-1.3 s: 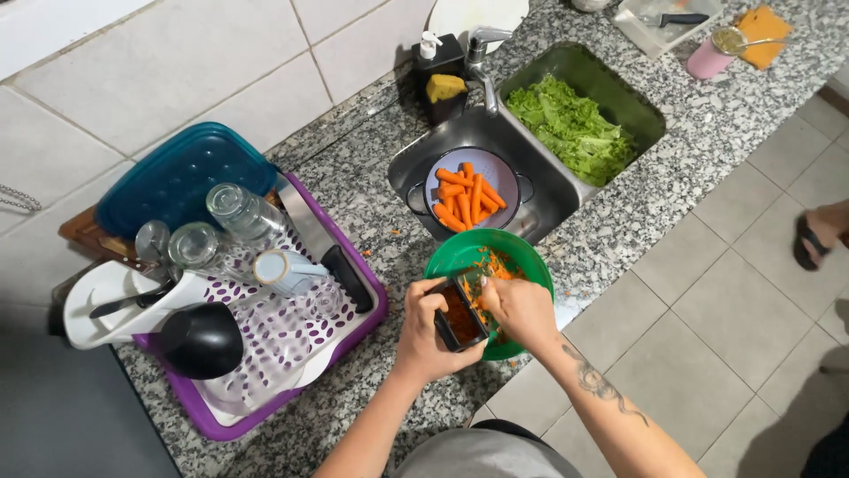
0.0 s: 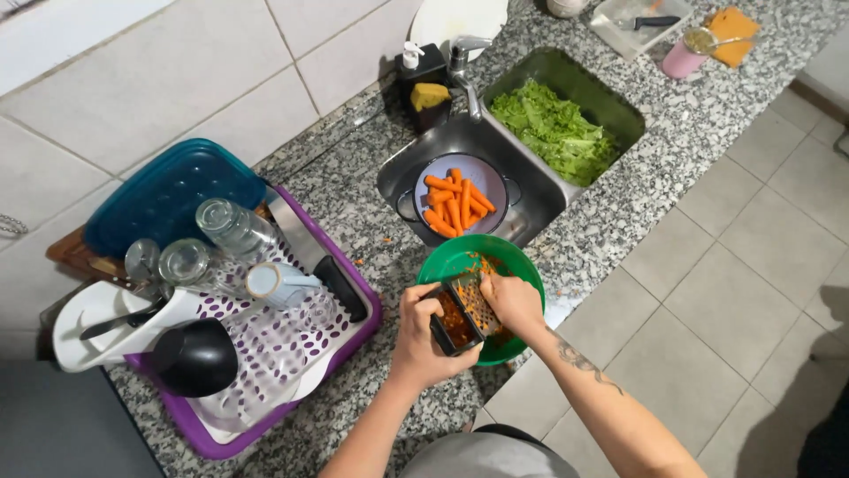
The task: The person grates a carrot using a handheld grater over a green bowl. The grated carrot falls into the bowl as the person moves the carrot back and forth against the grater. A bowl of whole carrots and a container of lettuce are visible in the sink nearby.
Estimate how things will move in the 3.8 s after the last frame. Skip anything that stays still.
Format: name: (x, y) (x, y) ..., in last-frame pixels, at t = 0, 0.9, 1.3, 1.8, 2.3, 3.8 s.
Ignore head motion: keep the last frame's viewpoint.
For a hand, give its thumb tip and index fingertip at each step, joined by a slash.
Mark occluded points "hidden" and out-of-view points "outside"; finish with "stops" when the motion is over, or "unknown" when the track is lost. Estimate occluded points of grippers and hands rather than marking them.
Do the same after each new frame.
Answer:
small carrot stub: hidden (474, 297) (479, 297) (488, 314) (484, 324) (490, 312)
right hand: (478, 280)/(487, 297) (472, 290)/(480, 305) (478, 292)/(488, 301) (484, 310)/(485, 306) (483, 313)/(485, 319) (485, 313)/(486, 296)

